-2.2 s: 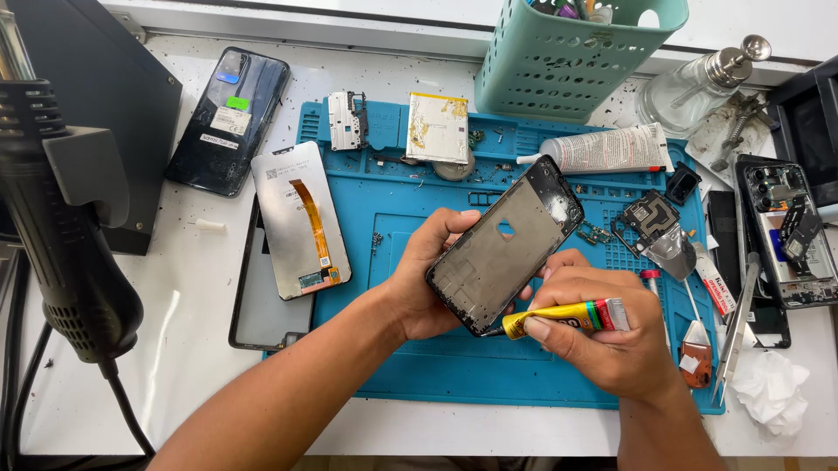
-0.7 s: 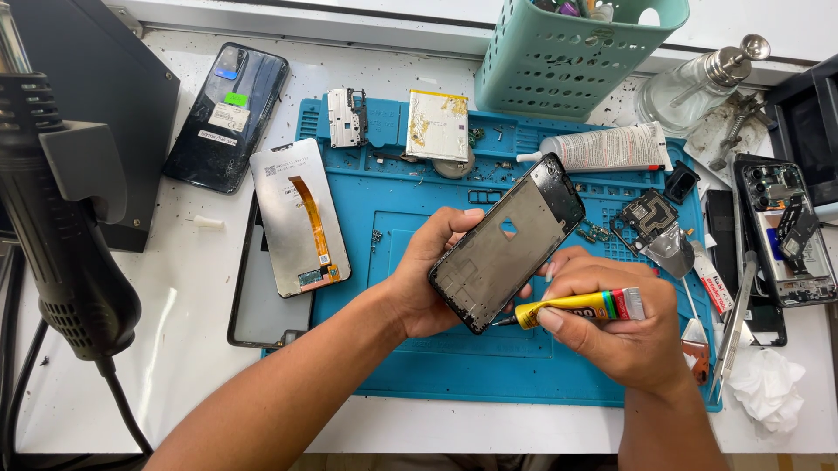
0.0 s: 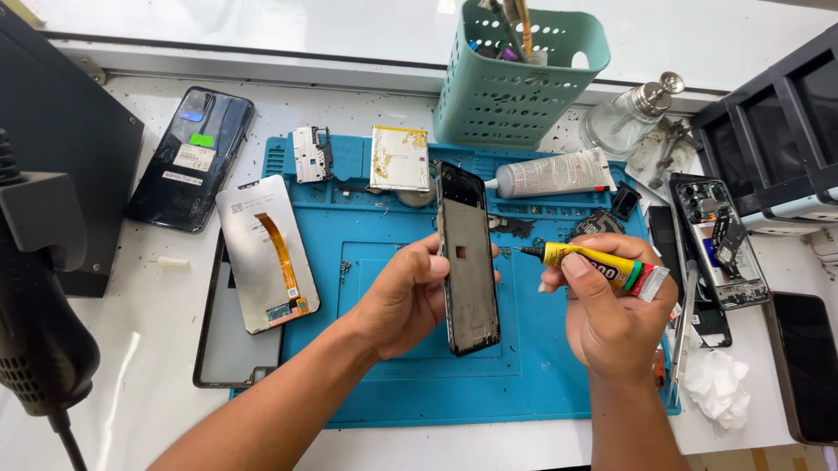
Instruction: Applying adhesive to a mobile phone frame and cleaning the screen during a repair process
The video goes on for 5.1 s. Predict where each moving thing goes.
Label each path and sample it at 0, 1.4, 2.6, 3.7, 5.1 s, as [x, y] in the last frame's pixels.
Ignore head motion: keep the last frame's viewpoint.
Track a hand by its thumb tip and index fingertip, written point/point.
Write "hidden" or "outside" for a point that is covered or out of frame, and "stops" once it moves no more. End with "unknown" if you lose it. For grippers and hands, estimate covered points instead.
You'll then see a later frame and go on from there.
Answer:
black phone frame with gray metal plate: [467, 259] [491, 297] stops
left hand: [448, 263]/[484, 237] [471, 310]/[510, 293] stops
right hand: [571, 262]/[582, 252] [563, 243]/[576, 238] [563, 244]/[577, 244] [565, 248]/[576, 250] [561, 251]/[573, 251]

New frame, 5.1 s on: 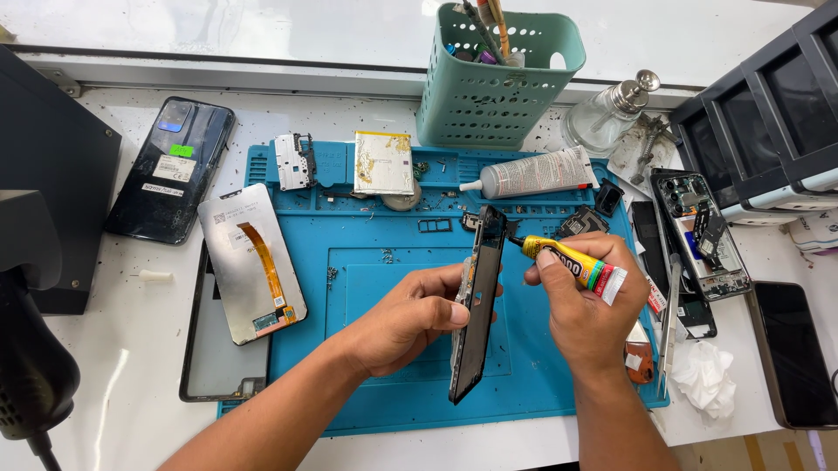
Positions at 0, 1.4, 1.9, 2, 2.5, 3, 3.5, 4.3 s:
left hand: [460, 317]/[500, 297] [462, 322]/[500, 302] [462, 319]/[500, 300] [462, 319]/[501, 299] [464, 319]/[502, 299] [464, 319]/[500, 302] [462, 317]/[500, 297] [454, 304]/[500, 277]
right hand: [544, 249]/[556, 249] [548, 251]/[559, 251] [547, 251]/[560, 251] [546, 252]/[557, 252] [545, 253]/[555, 253] [548, 255]/[558, 258] [548, 255]/[557, 257] [536, 260]/[544, 262]

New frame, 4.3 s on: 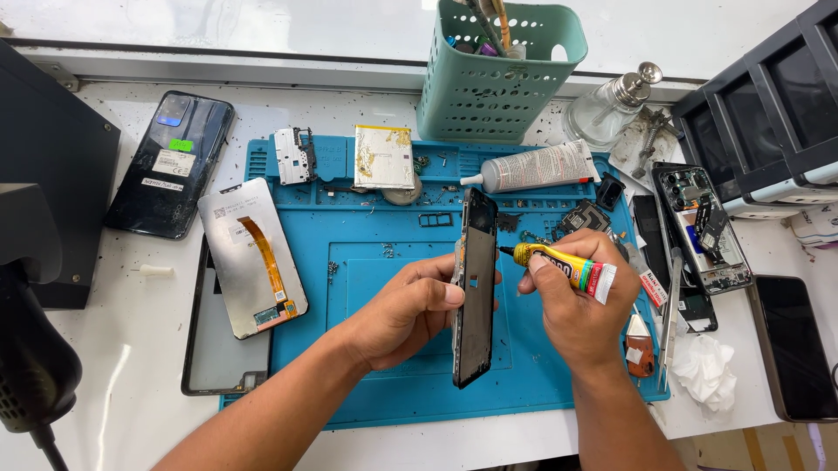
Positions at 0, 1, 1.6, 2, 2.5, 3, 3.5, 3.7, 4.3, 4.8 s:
black phone frame with gray metal plate: [475, 288] [471, 278] [468, 272] [466, 267] [463, 263] [459, 259] [456, 255] [456, 254] [450, 249] [445, 244]
yellow adhesive tube: [563, 267] [557, 269] [554, 270] [549, 272] [546, 274] [544, 275] [542, 278] stops
left hand: [455, 298]/[500, 271] [450, 285]/[495, 261] [444, 279]/[488, 256] [440, 272]/[483, 250] [438, 267]/[479, 245] [434, 265]/[475, 237] [431, 261]/[470, 232] [430, 260]/[469, 231] [428, 254]/[464, 225] [422, 247]/[458, 223]
right hand: [537, 254]/[544, 257] [528, 255]/[534, 261] [529, 258]/[537, 264] [524, 260]/[531, 266] [521, 264]/[528, 268] [519, 265]/[525, 270] [519, 266]/[525, 269] [518, 267]/[524, 272] stops

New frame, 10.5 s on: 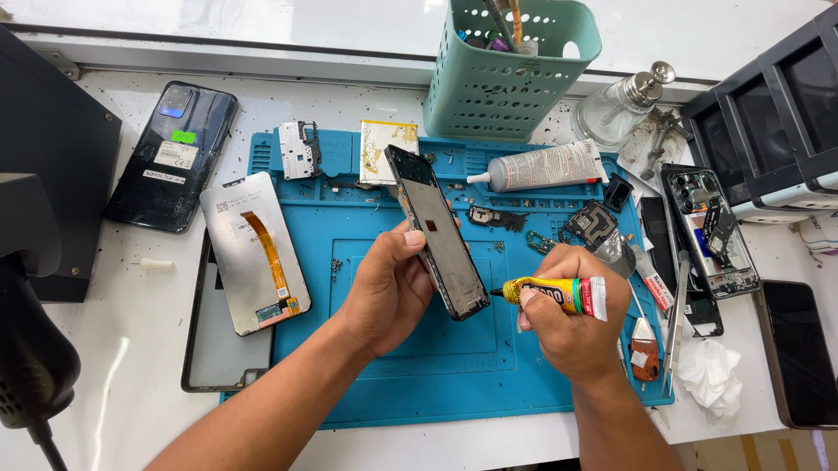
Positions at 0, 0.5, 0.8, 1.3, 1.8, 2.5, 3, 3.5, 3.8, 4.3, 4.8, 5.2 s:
black phone frame with gray metal plate: [437, 233] [438, 234] [436, 246] [433, 240] [435, 242] [447, 259] [441, 254] [438, 251] [443, 252] [452, 253] [448, 248] [442, 243]
yellow adhesive tube: [554, 293] [568, 289] [584, 282] [585, 283] [589, 285] [621, 266] [615, 240] [559, 240] [581, 244] [568, 221] [582, 212] [559, 194]
left hand: [415, 240]/[452, 218] [415, 239]/[450, 214] [396, 242]/[460, 217] [394, 226]/[456, 216] [394, 229]/[458, 221] [412, 236]/[476, 223] [409, 229]/[467, 222] [409, 237]/[465, 227] [415, 239]/[473, 227] [423, 239]/[478, 228] [416, 240]/[476, 232] [421, 229]/[456, 234]
right hand: [526, 284]/[537, 288] [536, 278]/[549, 283] [550, 270]/[563, 273] [553, 268]/[568, 271] [560, 267]/[574, 272] [583, 254]/[591, 238] [594, 248]/[596, 224] [552, 253]/[571, 232] [583, 232]/[566, 217] [564, 235]/[574, 221] [594, 219]/[599, 226] [581, 190]/[583, 182]

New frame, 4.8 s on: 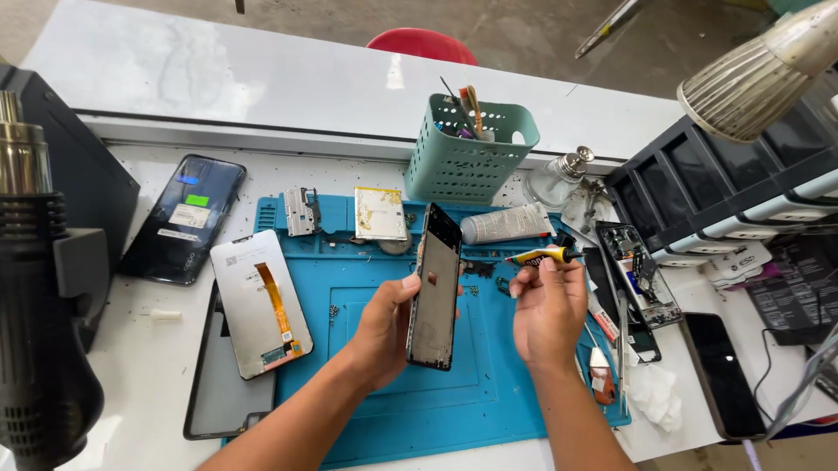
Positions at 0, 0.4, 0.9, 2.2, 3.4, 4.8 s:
black phone frame with gray metal plate: [435, 287] [431, 281] [433, 282] [437, 283] [450, 291] [447, 300]
yellow adhesive tube: [538, 255] [522, 240] [496, 188] [488, 195] stops
left hand: [410, 279]/[456, 274] [415, 270]/[441, 275] [408, 271]/[454, 264] [414, 276]/[457, 268] [443, 296]/[459, 289] [420, 287]/[460, 282]
right hand: [548, 261]/[552, 267] [535, 238]/[536, 232] [484, 189]/[489, 188] [552, 237]/[550, 232] outside [267, 411]/[277, 335]

